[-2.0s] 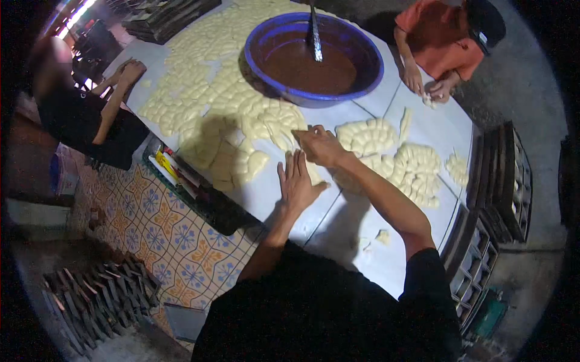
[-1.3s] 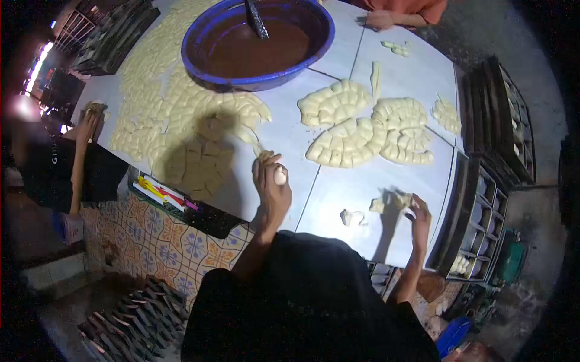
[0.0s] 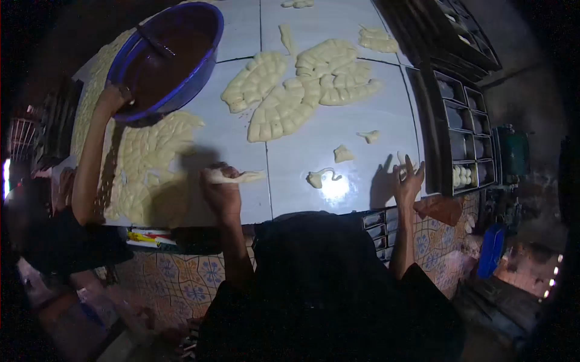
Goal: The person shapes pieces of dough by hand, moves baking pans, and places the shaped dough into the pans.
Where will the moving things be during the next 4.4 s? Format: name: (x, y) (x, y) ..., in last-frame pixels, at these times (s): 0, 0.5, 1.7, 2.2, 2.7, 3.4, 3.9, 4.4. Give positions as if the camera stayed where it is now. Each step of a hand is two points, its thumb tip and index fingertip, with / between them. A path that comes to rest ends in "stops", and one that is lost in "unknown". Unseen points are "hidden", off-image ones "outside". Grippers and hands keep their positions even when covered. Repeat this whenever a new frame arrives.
small pale dough piece: (241, 176) (324, 179) (382, 162) stops
small pale dough piece: (215, 176) (228, 182) (279, 168) (186, 82) (262, 127) (305, 179) (303, 167) (299, 161)
left hand: (224, 166)/(225, 166) (206, 173)/(209, 168) (252, 162)/(268, 150) (187, 43)/(190, 68) (226, 110)/(252, 113) (298, 178)/(297, 175) (295, 189)/(287, 171) (299, 174)/(301, 163)
right hand: (398, 167)/(410, 159) (318, 182)/(315, 184) (256, 180)/(250, 151) (276, 128)/(273, 102) (280, 122)/(271, 124) (306, 184)/(300, 173) (305, 177)/(297, 154) (328, 164)/(327, 150)

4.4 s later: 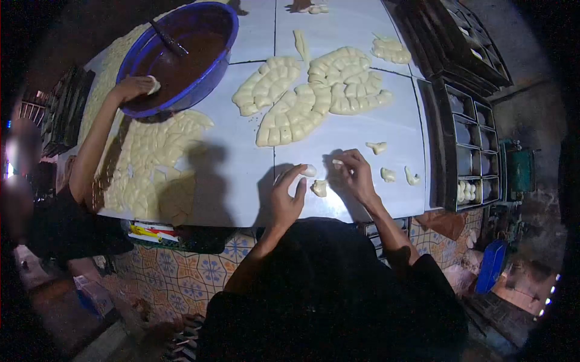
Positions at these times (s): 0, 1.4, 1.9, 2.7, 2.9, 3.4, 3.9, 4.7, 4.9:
small pale dough piece: (339, 163) hidden (285, 153) (308, 185) (305, 157) stops
small pale dough piece: (319, 188) (319, 188) (319, 188) (319, 188) (319, 188) (315, 183) (316, 189) (296, 173) (303, 174)
left hand: (305, 182)/(308, 171) (242, 37)/(230, 55) (282, 159)/(285, 149) (294, 183)/(289, 173) (270, 170)/(270, 166) (289, 181)/(291, 173) (314, 188)/(313, 182) (295, 175)/(292, 165) (301, 179)/(298, 167)
right hand: (334, 173)/(334, 159) (303, 115)/(296, 104) (296, 163)/(292, 153) (309, 185)/(300, 173) (312, 163)/(306, 150) (314, 193)/(313, 176) (351, 165)/(330, 160) (318, 179)/(321, 145) (304, 180)/(298, 168)

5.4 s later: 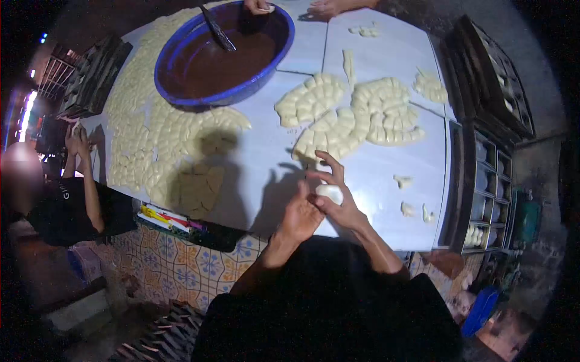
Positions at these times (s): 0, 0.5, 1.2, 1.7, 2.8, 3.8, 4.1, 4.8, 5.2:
small pale dough piece: (329, 194) (244, 82) (325, 173) (345, 209) hidden hidden hidden hidden (352, 195)
small pale dough piece: (402, 181) (402, 181) (402, 181) (402, 181) (329, 181) (271, 68) (321, 156) (341, 203) (355, 185)
left hand: (294, 183)/(321, 180) (254, 48)/(250, 80) (322, 184)/(321, 163) (343, 214)/(339, 205) (333, 190)/(333, 185) (267, 57)/(273, 81) (319, 149)/(318, 144) (342, 206)/(338, 200) (330, 193)/(332, 185)
right hand: (316, 204)/(309, 175) (337, 171)/(331, 135) (334, 188)/(333, 172) (349, 211)/(352, 195) (337, 186)/(333, 179) (339, 148)/(336, 132) (327, 170)/(329, 154) (345, 200)/(347, 185) (356, 189)/(351, 177)

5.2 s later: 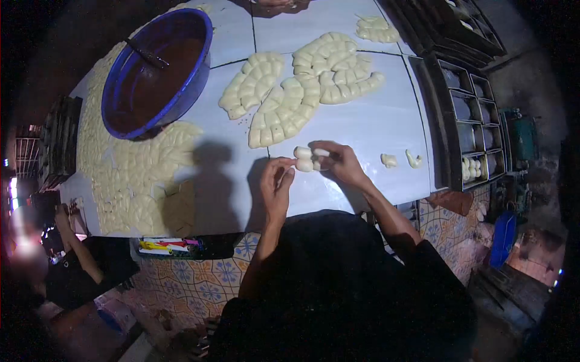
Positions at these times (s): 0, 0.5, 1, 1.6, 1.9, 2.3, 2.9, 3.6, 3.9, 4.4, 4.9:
small pale dough piece: (413, 159) (413, 159) (413, 159) (413, 159) (413, 159) (413, 159) (413, 159) (409, 156) (356, 152) (287, 163) (177, 92)
small pale dough piece: (389, 160) (364, 158) (292, 169) (182, 92) (238, 90) (292, 156) (327, 188) (339, 166) stops
left hand: (292, 170)/(291, 163) (301, 171)/(302, 162) (279, 171)/(285, 162) (182, 53)/(189, 72) (217, 79)/(230, 85) (294, 165)/(295, 152) (329, 194)/(321, 171) (279, 170)/(281, 164) (318, 173)/(317, 162) (254, 161)/(279, 152) (176, 56)/(186, 81)
right hand: (322, 157)/(314, 147) (357, 164)/(357, 152) (277, 178)/(268, 166) (291, 129)/(282, 102) (289, 117)/(276, 110) (306, 168)/(298, 147) (330, 186)/(323, 171) (406, 159)/(414, 149) (363, 153)/(359, 143) (270, 174)/(264, 143) (285, 136)/(285, 107)

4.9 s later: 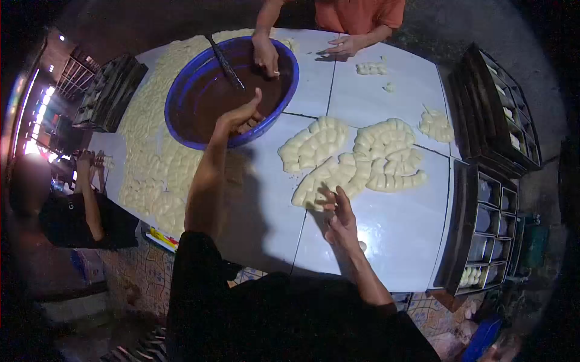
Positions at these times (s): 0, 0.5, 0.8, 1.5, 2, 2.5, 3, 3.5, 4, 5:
small pale dough piece: (246, 124) (319, 211) (333, 235) (367, 240) hidden hidden hidden (364, 238) stops
small pale dough piece: hidden hidden hidden hidden hidden (241, 157) (278, 184) (397, 251) (392, 236) (392, 236)
small pale dough piece: hidden hidden hidden hidden hidden hidden hidden (270, 181) (270, 194) (304, 242)
left hand: (258, 90)/(257, 116) (308, 203)/(314, 199) (330, 244)/(332, 233) (325, 250)/(324, 230) (244, 231)/(240, 228) (245, 224)/(241, 220) (256, 179)/(267, 175) (265, 173)/(271, 174) (293, 203)/(300, 206) (295, 213)/(314, 210)
right hand: (331, 217)/(338, 187) (329, 215)/(327, 208) (339, 236)/(340, 230) (364, 247)/(367, 232) (328, 228)/(323, 218) (242, 163)/(245, 152) (274, 187)/(282, 178) (401, 243)/(398, 234) (255, 192)/(254, 185) (309, 258)/(313, 231)

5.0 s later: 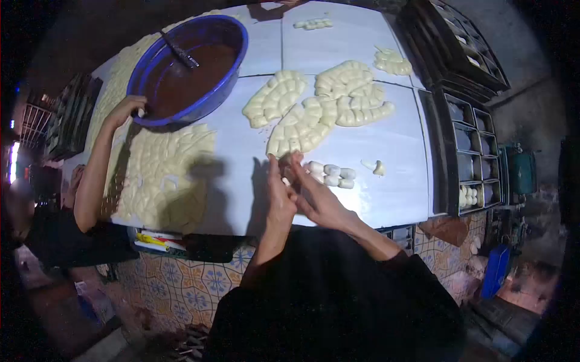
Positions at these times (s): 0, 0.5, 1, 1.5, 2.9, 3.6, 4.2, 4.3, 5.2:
small pale dough piece: (376, 167) (376, 167) (376, 167) (376, 167) (376, 167) (370, 158) (317, 165) (319, 163) (208, 92)
small pale dough piece: (287, 182) (297, 169) (303, 171) (205, 91) (346, 209) (357, 195) (364, 184) stops
left hand: (271, 155)/(290, 150) (268, 160)/(283, 144) (280, 166)/(289, 160) (211, 56)/(214, 77) (341, 208)/(342, 177) (308, 181)/(306, 173) (312, 167)/(310, 158) (313, 166)/(312, 158) (212, 53)/(216, 78)
right hand: (297, 197)/(292, 164) (296, 176)/(289, 163) (283, 174)/(274, 159) (301, 121)/(291, 102) (353, 210)/(347, 186) (368, 169)/(366, 158) (320, 169)/(317, 153) (318, 167)/(314, 157) (314, 131)/(306, 109)

